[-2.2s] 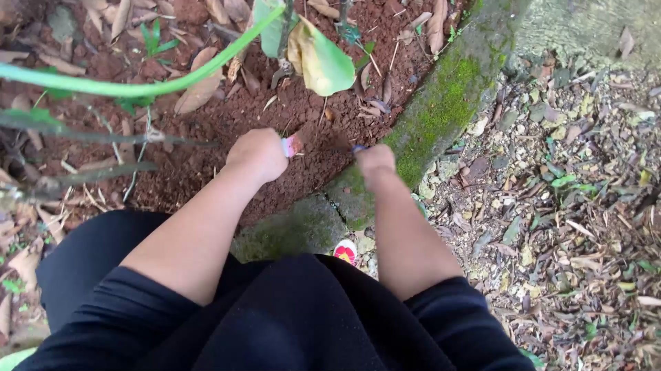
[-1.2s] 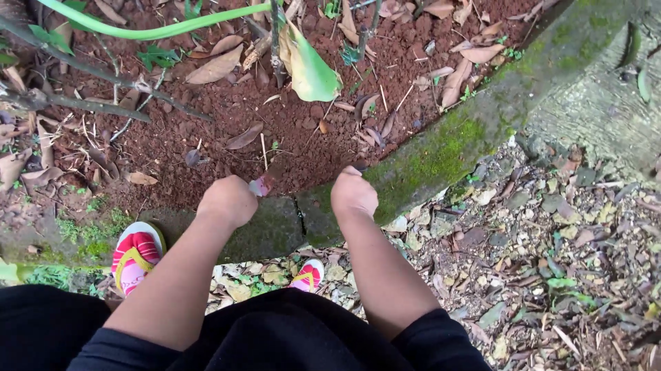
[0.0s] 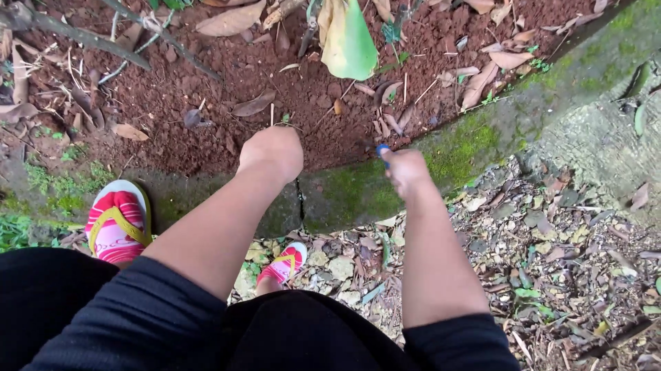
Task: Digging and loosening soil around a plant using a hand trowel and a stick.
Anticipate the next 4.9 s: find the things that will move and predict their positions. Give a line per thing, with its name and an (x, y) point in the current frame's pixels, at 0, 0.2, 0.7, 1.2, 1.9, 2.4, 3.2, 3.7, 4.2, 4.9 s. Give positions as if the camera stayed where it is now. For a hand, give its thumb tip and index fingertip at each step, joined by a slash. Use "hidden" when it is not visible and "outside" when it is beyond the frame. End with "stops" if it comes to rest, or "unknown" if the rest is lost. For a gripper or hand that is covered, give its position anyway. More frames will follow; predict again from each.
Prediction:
hand trowel with blue handle: (377, 147) (398, 147) (378, 161) (390, 149) (364, 156) (336, 181) (334, 168) (331, 173) (335, 190) (341, 183)
knife with white handle and pink blade: hidden hidden hidden (282, 158) (323, 154) (319, 164) (377, 142) (370, 162) (369, 193) (376, 200)
left hand: (285, 153)/(287, 163) (285, 159)/(288, 168) (277, 155)/(278, 164) (276, 178)/(274, 182) (313, 196)/(313, 183) (308, 187)/(316, 190) (370, 174)/(361, 168) (372, 191)/(356, 181) (358, 214)/(361, 221) (350, 219)/(337, 214)
right hand: (387, 152)/(386, 164) (400, 165)/(405, 174) (372, 178)/(379, 184) (407, 163)/(388, 172) (378, 175)/(356, 185) (344, 197)/(340, 208) (305, 202)/(307, 206) (326, 215)/(329, 215) (359, 202)/(350, 210) (375, 224)/(374, 221)

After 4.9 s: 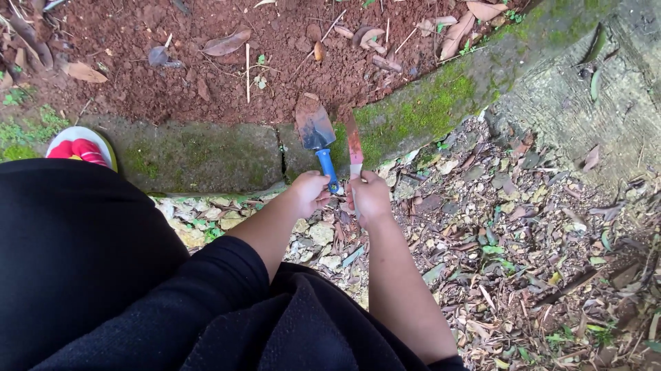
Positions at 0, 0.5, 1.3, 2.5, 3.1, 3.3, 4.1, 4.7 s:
hand trowel with blue handle: (319, 140) (303, 134) (290, 133) stops
knife with white handle and pink blade: (355, 153) (337, 136) (342, 165) (330, 145) (325, 147) (313, 152) (328, 153) (332, 157)
left hand: (329, 176)/(316, 173) (305, 157)/(305, 167) (287, 160)/(282, 160) (289, 147)/(283, 158) stops
right hand: (355, 176)/(354, 175) (346, 166)/(352, 149) (346, 197)/(345, 185) (331, 165)/(334, 157) (329, 170)/(333, 158) (319, 172)/(326, 168) (333, 177)/(336, 169) (331, 175)/(337, 167)

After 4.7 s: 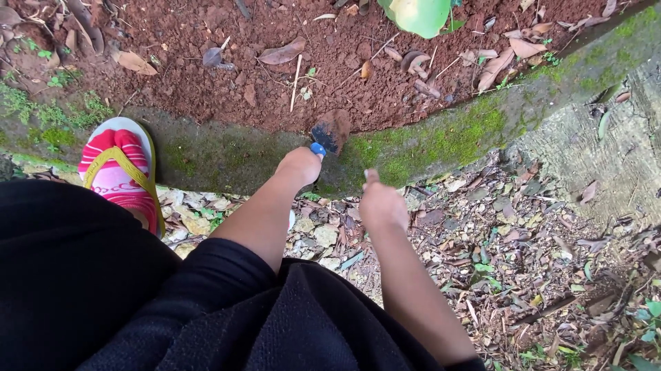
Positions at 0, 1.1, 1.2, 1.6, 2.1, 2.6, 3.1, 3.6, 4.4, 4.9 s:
hand trowel with blue handle: (323, 141) (337, 135) (337, 136) (338, 137) (337, 138) (329, 140) (324, 109) (321, 107) (319, 97) (319, 108)
knife with white handle and pink blade: (369, 173) (391, 164) (381, 175) (376, 170) (372, 151) (402, 123) (382, 130) (391, 133) (371, 135) (371, 134)
left hand: (319, 155)/(312, 168) (320, 154)/(321, 137) (324, 153)/(324, 138) (325, 153)/(315, 151) (320, 151)/(315, 155) (317, 158)/(307, 159) (312, 118)/(307, 133) (311, 118)/(308, 132) (304, 107)/(300, 124) (304, 116)/(309, 133)
right hand: (368, 191)/(371, 182) (392, 188)/(393, 177) (383, 195)/(382, 185) (383, 190)/(382, 180) (379, 177)/(379, 167) (409, 150)/(410, 146) (393, 152)/(393, 159) (402, 149)/(396, 143) (385, 156)/(384, 161) (376, 146)/(379, 155)

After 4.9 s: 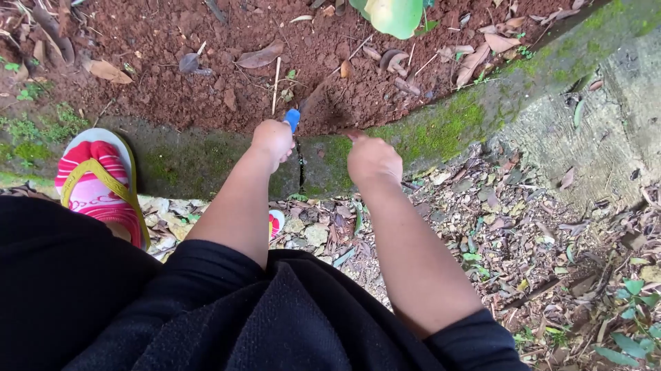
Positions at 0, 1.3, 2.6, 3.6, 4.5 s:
knife with white handle and pink blade: (354, 135) (355, 138) (341, 136) (332, 129) (334, 146)
right hand: (359, 147)/(363, 155) (361, 153)/(374, 161) (347, 161)/(351, 170) (339, 148)/(343, 153) (340, 173)/(341, 174)

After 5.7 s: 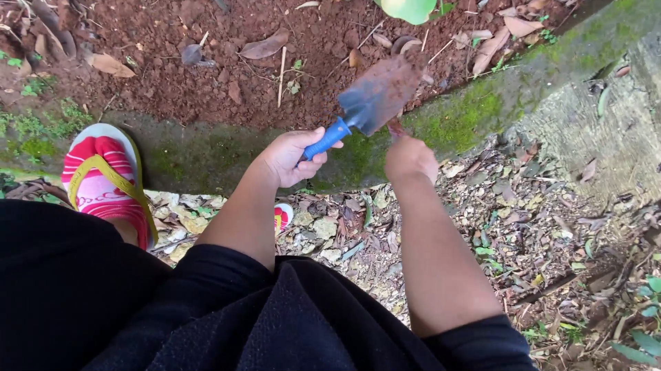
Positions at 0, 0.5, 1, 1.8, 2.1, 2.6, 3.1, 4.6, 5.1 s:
hand trowel with blue handle: (356, 115) (358, 109) (312, 103) (316, 121) (294, 101) (281, 101) (270, 98) hidden (263, 65)
knife with white handle and pink blade: (396, 129) (413, 119) (432, 108) (394, 103) (402, 113) (358, 122) (378, 123) hidden (311, 132)
left hand: (325, 129)/(333, 145) (327, 125)/(338, 144) (300, 121)/(305, 138) (306, 135)/(306, 145) (288, 122)/(285, 126) (273, 120)/(270, 126) (256, 119)/(256, 128) (214, 81)/(225, 72) (188, 66)/(211, 35)
right hand: (396, 155)/(398, 160) (381, 133)/(384, 143) (434, 136)/(439, 134) (395, 122)/(398, 139) (399, 147)/(406, 150) (358, 150)/(364, 154) (388, 132)/(390, 149) (307, 159)/(312, 162) (333, 150)/(329, 163)

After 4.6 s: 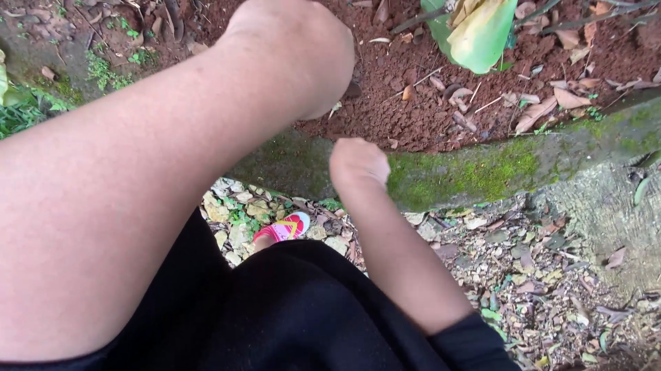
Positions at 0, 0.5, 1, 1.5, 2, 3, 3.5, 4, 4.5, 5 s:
hand trowel with blue handle: hidden (349, 75) (331, 87) (341, 74) (357, 85) (356, 70) (356, 65) (381, 78) (380, 79) (374, 88)
knife with white handle and pink blade: hidden (356, 148) (377, 140) (360, 140) (362, 143) (384, 134) (356, 149) (374, 158) (350, 144) (368, 151)
left hand: (306, 79)/(312, 75) (294, 63)/(313, 44) (275, 67)/(290, 63) (292, 51)/(294, 51) (302, 63)/(309, 64) unknown
right hand: (349, 169)/(352, 173) (372, 168)/(365, 179) (392, 159)/(386, 161) (369, 156)/(363, 159) (377, 162)/(371, 164) (387, 159)/(386, 155) (352, 176)/(357, 175) (387, 170)/(386, 171) (361, 169)/(350, 172) (378, 165)/(372, 167)

